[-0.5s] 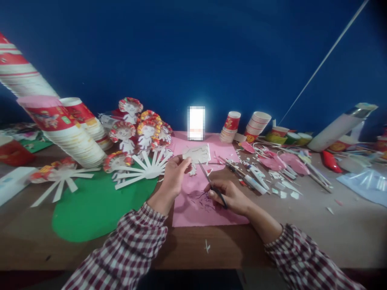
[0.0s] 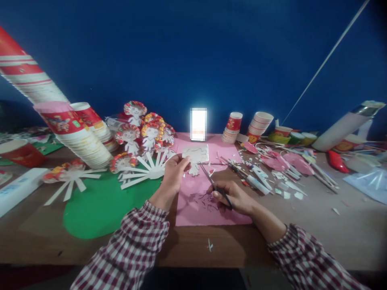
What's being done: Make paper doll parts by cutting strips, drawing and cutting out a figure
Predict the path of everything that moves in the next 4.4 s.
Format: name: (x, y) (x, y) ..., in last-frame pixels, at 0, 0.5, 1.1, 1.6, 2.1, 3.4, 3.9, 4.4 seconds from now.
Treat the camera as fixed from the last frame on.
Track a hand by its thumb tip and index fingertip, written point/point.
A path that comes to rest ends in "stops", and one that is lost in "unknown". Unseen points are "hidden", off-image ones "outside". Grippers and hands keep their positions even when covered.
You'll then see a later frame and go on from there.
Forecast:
white paper piece with drawn figure: (196, 156) (197, 157) (201, 160) (208, 164) stops
left hand: (193, 156)/(187, 160) (194, 157)/(189, 160) (197, 160)/(195, 162) (205, 165)/(199, 168) stops

